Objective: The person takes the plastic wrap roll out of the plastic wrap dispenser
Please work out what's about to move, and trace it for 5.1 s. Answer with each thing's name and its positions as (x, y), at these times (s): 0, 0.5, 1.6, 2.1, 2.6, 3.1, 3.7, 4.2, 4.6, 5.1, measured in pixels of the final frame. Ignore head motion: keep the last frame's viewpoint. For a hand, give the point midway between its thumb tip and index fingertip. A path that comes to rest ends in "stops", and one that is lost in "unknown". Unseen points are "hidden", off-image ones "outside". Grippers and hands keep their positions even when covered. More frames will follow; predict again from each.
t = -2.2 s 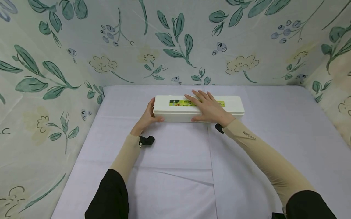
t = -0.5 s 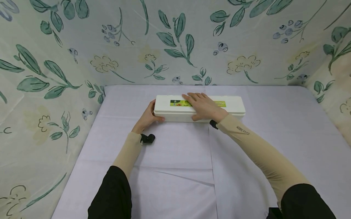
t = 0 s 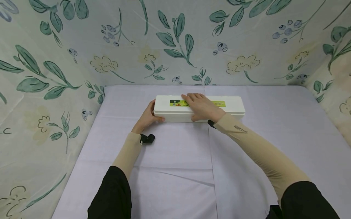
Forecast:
white dispenser lid with green label: (200, 104) (200, 102) (200, 103) (200, 103) (202, 101) (202, 101) (203, 100) (206, 99) (209, 99) (213, 99)
right hand: (190, 107) (188, 103) (190, 105) (190, 105) (192, 102) (192, 104) (193, 102) (196, 101) (199, 101) (204, 102)

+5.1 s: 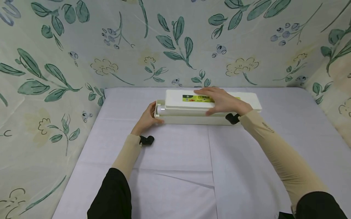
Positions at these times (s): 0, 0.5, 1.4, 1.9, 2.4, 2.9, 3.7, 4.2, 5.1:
white dispenser lid with green label: (213, 101) (218, 101) (230, 102) (235, 103) (240, 104) (247, 106) (254, 107) (260, 107) (269, 110)
right hand: (203, 103) (209, 103) (220, 103) (225, 104) (230, 105) (236, 105) (242, 105) (248, 105) (257, 106)

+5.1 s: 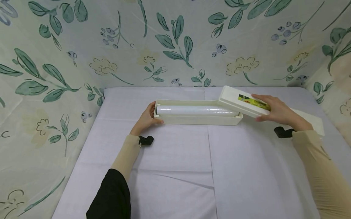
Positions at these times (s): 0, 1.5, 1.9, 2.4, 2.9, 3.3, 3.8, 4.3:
white dispenser lid with green label: (270, 109) (287, 115) (292, 116) (297, 119) (299, 123) (301, 125) (301, 127) (299, 128)
right hand: (258, 106) (274, 110) (280, 110) (285, 113) (288, 116) (291, 119) (291, 121) (289, 122)

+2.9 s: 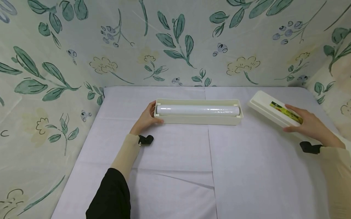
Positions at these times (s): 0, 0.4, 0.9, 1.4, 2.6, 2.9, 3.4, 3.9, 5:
white dispenser lid with green label: (301, 123) (302, 126) (302, 128) (300, 129) stops
right hand: (289, 116) (292, 119) (291, 121) (290, 122) (283, 108) (274, 103) (256, 101) (237, 103) (214, 105)

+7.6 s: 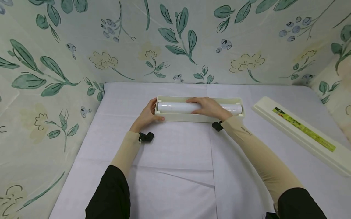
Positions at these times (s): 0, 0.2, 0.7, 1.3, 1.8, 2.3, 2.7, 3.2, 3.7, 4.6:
plastic wrap roll: (200, 108) (200, 108) (200, 108) (201, 106) (207, 100) (224, 101) (236, 102) (246, 104) (256, 107) (274, 113)
right hand: (191, 107) (191, 107) (191, 108) (191, 105) (196, 99) (212, 99) (223, 100) (232, 101) (241, 103) (258, 107)

